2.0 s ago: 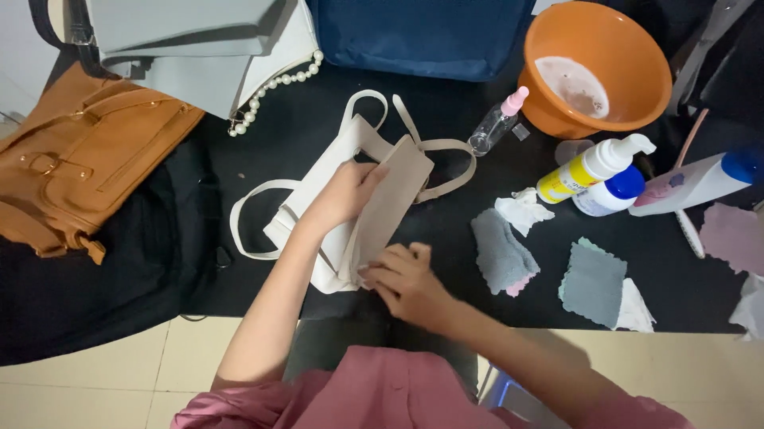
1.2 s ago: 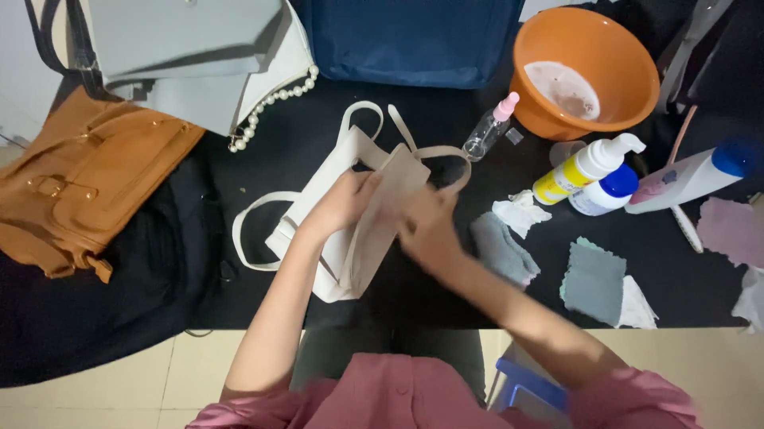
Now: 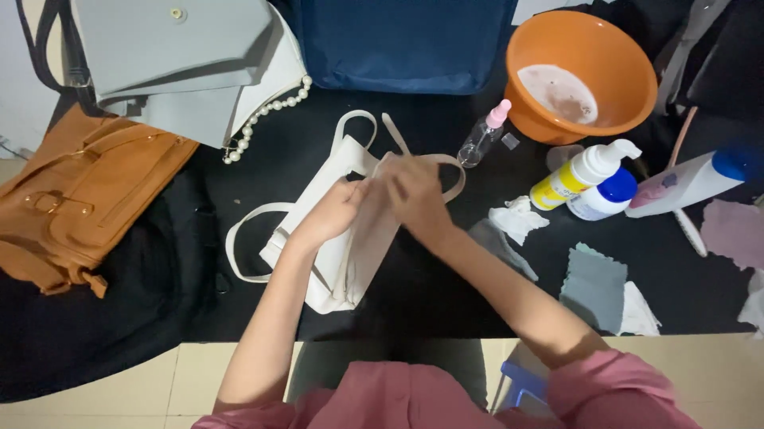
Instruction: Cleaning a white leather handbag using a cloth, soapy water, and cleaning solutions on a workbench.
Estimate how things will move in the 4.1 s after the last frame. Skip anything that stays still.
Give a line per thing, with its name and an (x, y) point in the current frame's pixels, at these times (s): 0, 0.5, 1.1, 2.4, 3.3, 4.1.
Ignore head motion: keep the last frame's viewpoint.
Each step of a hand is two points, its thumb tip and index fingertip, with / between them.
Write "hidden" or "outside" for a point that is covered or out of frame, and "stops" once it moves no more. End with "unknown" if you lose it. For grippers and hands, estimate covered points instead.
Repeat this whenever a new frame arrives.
small white wipe: (381, 168) (377, 202) (394, 183) (389, 194) (397, 168) (377, 226)
right hand: (387, 176)/(383, 173) (386, 204)/(382, 203) (396, 192)/(393, 190) (394, 196)/(388, 194) (398, 175)/(395, 171) (381, 229)/(375, 226)

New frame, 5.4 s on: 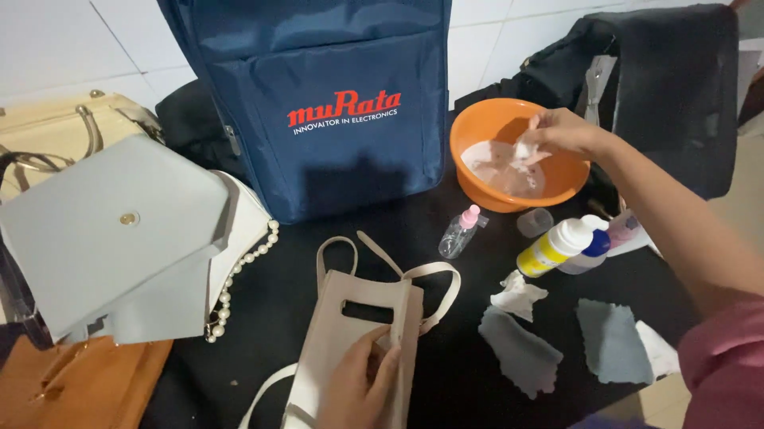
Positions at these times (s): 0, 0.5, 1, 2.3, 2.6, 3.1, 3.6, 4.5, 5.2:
white leather handbag: (356, 360) (362, 374) (369, 380) (358, 361) (356, 355) (356, 355) (359, 359) (361, 376) (364, 379)
small white wipe: (525, 150) (537, 117) (536, 98) (404, 342) (388, 400) (387, 383) (394, 378) (404, 291) (378, 374)
left hand: (395, 345)/(389, 326) (380, 387)/(375, 352) (405, 409)/(390, 375) (356, 374)/(359, 363) (355, 369)/(360, 357) (354, 371)/(361, 357) (358, 374)/(363, 364) (371, 373)/(372, 398) (376, 370)/(383, 358)
right hand: (524, 142)/(531, 133) (519, 103)/(547, 134) (533, 94)/(533, 114) (407, 344)/(399, 343) (392, 402)/(387, 398) (392, 387)/(384, 393) (403, 378)/(397, 381) (406, 311)/(405, 311) (387, 367)/(383, 362)

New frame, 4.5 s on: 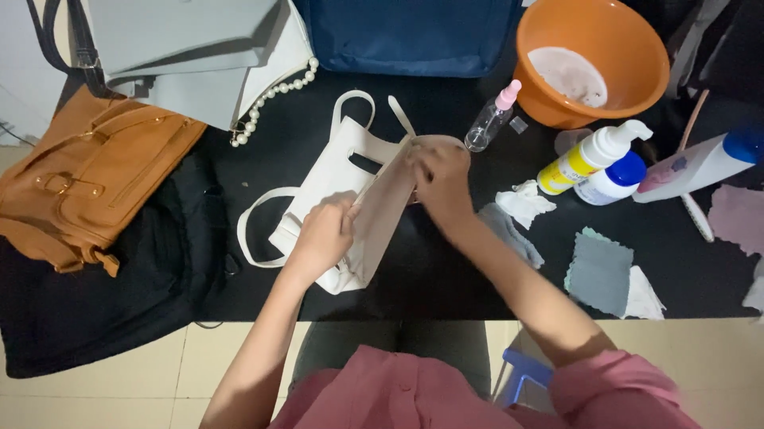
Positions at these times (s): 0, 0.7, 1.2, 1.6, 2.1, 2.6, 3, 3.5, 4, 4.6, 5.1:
small white wipe: (413, 151) (365, 215) hidden hidden hidden (362, 258) (341, 264) (361, 269) (364, 248) (368, 263) (369, 249)
left hand: (360, 207)/(354, 231) (364, 201)/(374, 200) (365, 198)/(375, 198) (365, 197)/(374, 202) (360, 199)/(363, 220) (358, 198)/(366, 202) (356, 200)/(362, 201) (358, 199)/(363, 209) (367, 199)/(361, 224) (365, 192)/(364, 216) (361, 198)/(358, 224)
right hand: (409, 171)/(409, 171) (375, 214)/(373, 206) (404, 181)/(401, 179) (393, 220)/(389, 220) (394, 221)/(388, 218) (366, 257)/(358, 249) (345, 263)/(336, 262) (365, 271)/(363, 262) (381, 238)/(381, 235) (371, 253)/(378, 251) (372, 246)/(380, 240)

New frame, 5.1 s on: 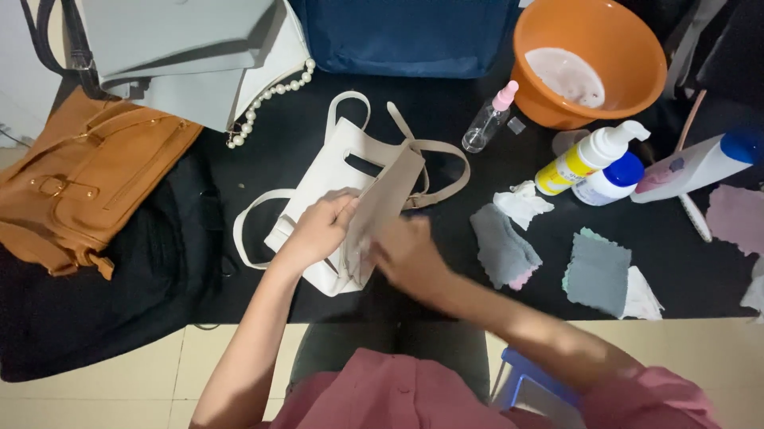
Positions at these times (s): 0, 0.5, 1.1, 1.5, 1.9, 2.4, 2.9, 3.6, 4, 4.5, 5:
small white wipe: (366, 248) (367, 235) (363, 233) (360, 231) (357, 230) (356, 223) (357, 224) (352, 238) hidden hidden hidden
left hand: (358, 197)/(355, 223) (360, 194)/(358, 219) (363, 197)/(366, 215) (361, 197)/(366, 211) (363, 196)/(368, 213) (363, 196)/(366, 217) (365, 196)/(367, 215) (360, 190)/(363, 215) (360, 191)/(358, 220) (362, 189)/(362, 216) (361, 195)/(359, 222)
right hand: (369, 245)/(378, 239) (372, 236)/(376, 234) (395, 197)/(393, 188) (381, 220)/(374, 207) (366, 229)/(365, 226) (359, 227)/(362, 226) (358, 241)/(356, 230) (368, 246)/(363, 241) (402, 192)/(399, 185) (404, 174)/(408, 168) (395, 192)/(403, 186)

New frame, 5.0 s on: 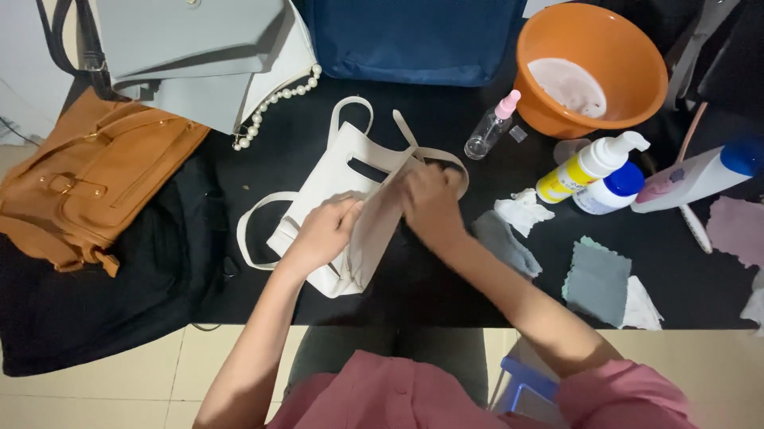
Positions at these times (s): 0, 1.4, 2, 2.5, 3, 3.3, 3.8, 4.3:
small white wipe: hidden hidden hidden hidden hidden (465, 179) (407, 163) (411, 163)
right hand: (397, 196)/(405, 190) (367, 234)/(366, 231) (395, 179)/(395, 177) (410, 180)/(413, 163) (411, 175)/(414, 165) (466, 186)/(471, 187) (403, 172)/(404, 161) (408, 171)/(413, 176)

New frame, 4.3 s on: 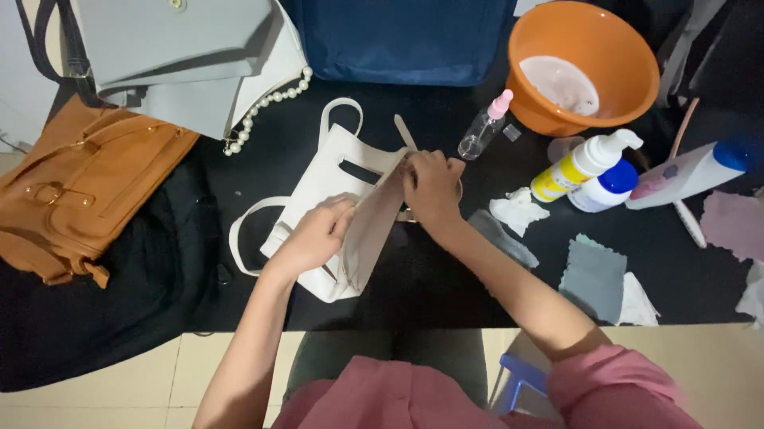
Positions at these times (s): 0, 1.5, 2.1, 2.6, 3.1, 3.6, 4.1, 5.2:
small white wipe: (406, 167) (353, 233) (358, 253) (362, 268) (366, 231) (363, 234) hidden (367, 231)
right hand: (402, 174)/(408, 180) (360, 239)/(359, 239) (374, 237)/(384, 233) (359, 263)/(366, 270) (369, 226)/(374, 235) (363, 244)/(366, 246) (403, 190)/(401, 190) (373, 232)/(376, 232)

